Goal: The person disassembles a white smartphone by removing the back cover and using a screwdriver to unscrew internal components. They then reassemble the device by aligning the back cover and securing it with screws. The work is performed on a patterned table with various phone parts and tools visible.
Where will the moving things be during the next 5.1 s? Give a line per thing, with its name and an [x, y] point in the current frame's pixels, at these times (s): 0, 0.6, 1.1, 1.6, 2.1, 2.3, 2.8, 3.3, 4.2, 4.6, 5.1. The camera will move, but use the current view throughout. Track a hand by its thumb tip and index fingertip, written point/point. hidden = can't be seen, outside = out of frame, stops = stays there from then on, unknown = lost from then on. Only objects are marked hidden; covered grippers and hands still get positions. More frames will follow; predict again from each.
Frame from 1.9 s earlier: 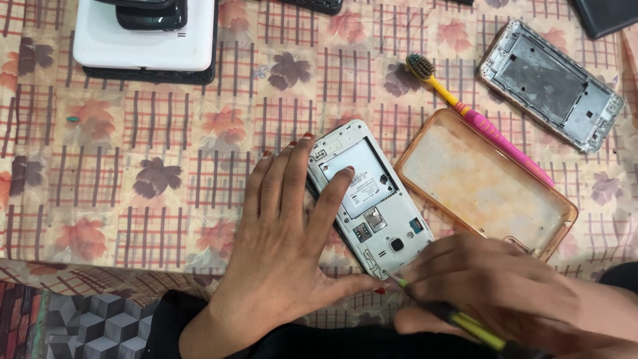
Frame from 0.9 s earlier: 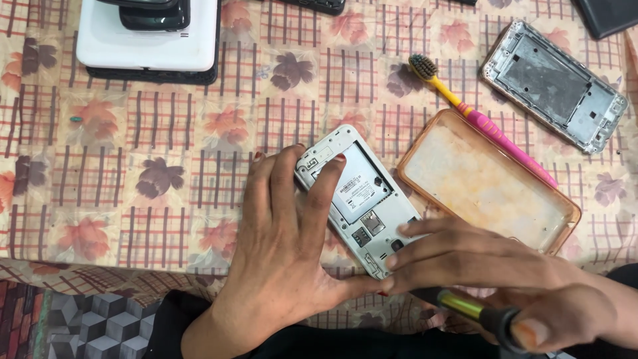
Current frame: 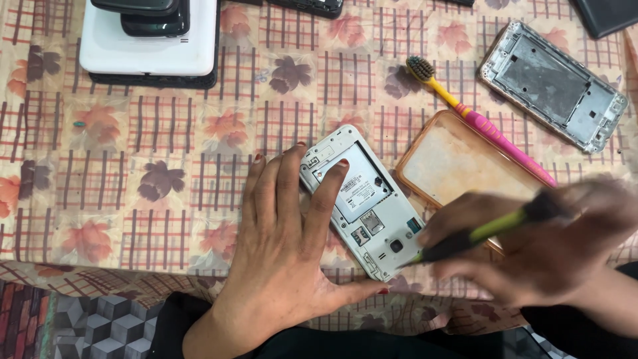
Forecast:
green and black screwdriver: [483, 232] [559, 157] [550, 172] [572, 153] [496, 119] [489, 121] [480, 127] [481, 140] [484, 158] stops
left hand: [380, 292]/[332, 164] [378, 284]/[328, 164] [378, 290]/[330, 156] [378, 273]/[349, 159] [388, 293]/[385, 210] [386, 292]/[384, 210] [383, 294]/[379, 212] stops
right hand: [493, 261]/[457, 220] [564, 190]/[571, 104] [554, 212]/[589, 123] [550, 190]/[621, 86] [466, 150]/[573, 52] [458, 153]/[552, 55] [455, 160]/[536, 69] [451, 168]/[550, 81] [454, 188]/[557, 129] [451, 186]/[543, 122] [450, 184]/[551, 126]

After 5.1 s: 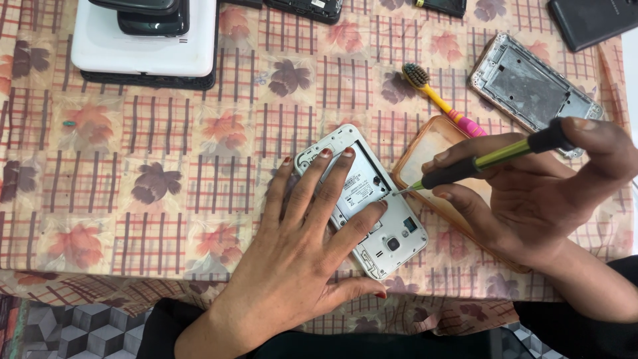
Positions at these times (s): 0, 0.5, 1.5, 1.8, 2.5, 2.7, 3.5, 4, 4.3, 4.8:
white smartphone without back cover: [361, 201] [360, 201] [360, 200] [359, 200] [371, 201] [370, 201] [375, 203] [378, 203] [385, 209] [393, 224]
green and black screwdriver: [482, 162] [482, 160] [456, 187] [453, 188] [483, 212] [477, 176] [513, 178] [520, 183] [540, 159] [480, 122]
left hand: [383, 296]/[379, 210] [382, 295]/[379, 209] [383, 294]/[378, 205] [380, 294]/[375, 205] [383, 292]/[354, 171] [382, 292]/[350, 171] [378, 286]/[354, 172] stops
right hand: [450, 186]/[555, 130] [452, 188]/[554, 132] [435, 200]/[496, 145] [436, 222]/[443, 170] [434, 220]/[462, 173] [433, 194]/[542, 129] [541, 203]/[505, 150] [545, 202]/[512, 155] [540, 194]/[555, 107] [447, 138]/[570, 75]

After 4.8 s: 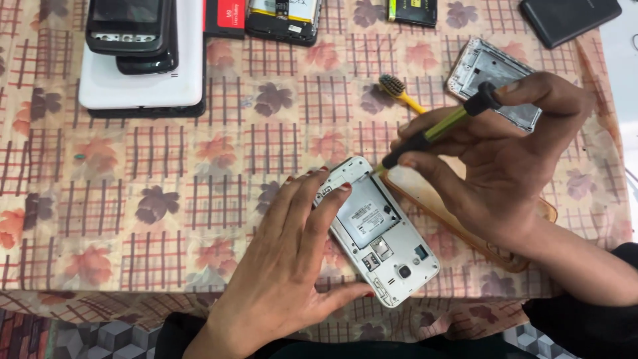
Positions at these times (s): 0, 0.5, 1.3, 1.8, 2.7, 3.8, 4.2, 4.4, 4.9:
green and black screwdriver: [435, 131] [422, 129] [394, 109] [394, 112] [399, 109] [370, 160] [364, 131] [376, 135] [377, 152]
right hand: [413, 147]/[498, 83] [407, 140]/[490, 83] [387, 114]/[442, 59] [386, 118]/[442, 59] [391, 117]/[450, 59] [342, 174]/[393, 123] [359, 156]/[384, 94] [346, 162]/[422, 83] [344, 165]/[409, 119]

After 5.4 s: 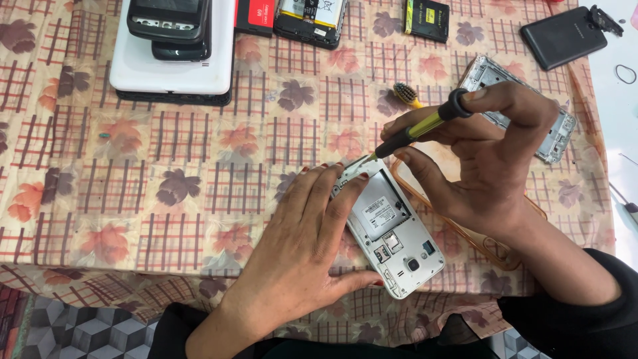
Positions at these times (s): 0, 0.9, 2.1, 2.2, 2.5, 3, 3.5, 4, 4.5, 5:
white smartphone without back cover: [387, 226] [388, 225] [351, 173] [341, 164] [340, 166] [335, 167] stops
green and black screwdriver: [417, 130] [452, 130] [468, 173] [456, 162] [450, 172] [441, 181] [442, 199] [440, 207] [458, 161] [456, 141]
left hand: [382, 285]/[353, 180] [381, 284]/[354, 181] [369, 251]/[330, 166] [362, 245]/[336, 169] [366, 252]/[360, 204] [358, 249]/[353, 206] [359, 251]/[355, 205] [357, 255]/[351, 208] [355, 253]/[349, 208] [355, 249]/[347, 206]
right hand: [408, 148]/[471, 96] [449, 146]/[500, 78] [468, 196]/[514, 124] [455, 184]/[508, 118] [439, 192]/[508, 133] [429, 202]/[496, 158] [436, 211]/[490, 175] [427, 227]/[496, 191] [441, 194]/[485, 166] [438, 160]/[467, 127]

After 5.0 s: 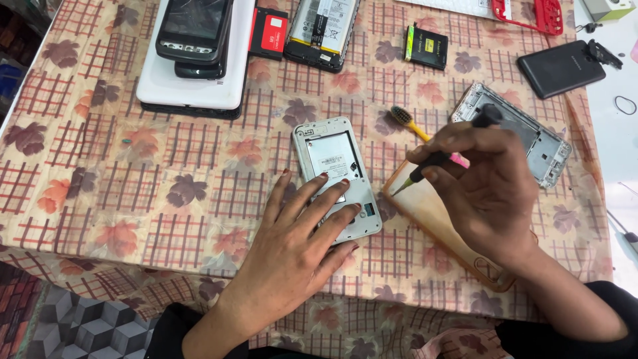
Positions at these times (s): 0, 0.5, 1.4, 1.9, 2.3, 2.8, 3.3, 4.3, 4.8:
white smartphone without back cover: [337, 182] [337, 182] [371, 202] stops
green and black screwdriver: [445, 155] [440, 188] [423, 246] [418, 267] [421, 245] [421, 246] [423, 246] [475, 158] [456, 172]
left hand: [354, 254]/[348, 214] [345, 256]/[325, 199] [373, 279]/[368, 229] [372, 277]/[367, 229] [373, 279]/[368, 229] [371, 279]/[368, 229] [371, 280]/[369, 230] [372, 280]/[366, 231] [372, 281]/[359, 202]
right hand: [430, 172]/[453, 142] [425, 203]/[491, 152] [416, 274]/[437, 233] [424, 277]/[439, 265] [420, 269]/[455, 231] [416, 273]/[451, 233] [417, 272]/[453, 231] [448, 164]/[514, 134] [437, 189]/[498, 146]

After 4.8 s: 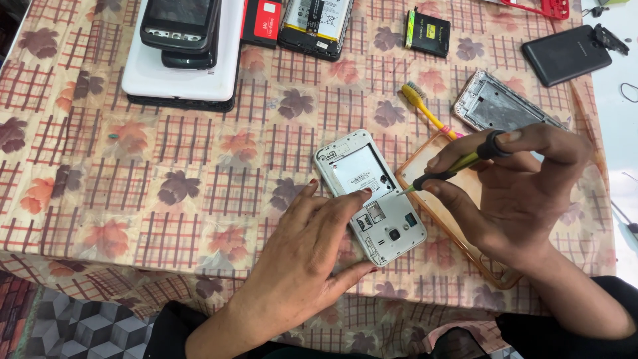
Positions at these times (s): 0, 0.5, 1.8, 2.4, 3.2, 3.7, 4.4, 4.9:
right hand: [437, 184]/[503, 138] [434, 186]/[489, 141] [432, 188]/[491, 137] [438, 180]/[497, 132] [444, 184]/[490, 137] [440, 181]/[515, 132] [436, 189]/[489, 143] [449, 178]/[522, 131]

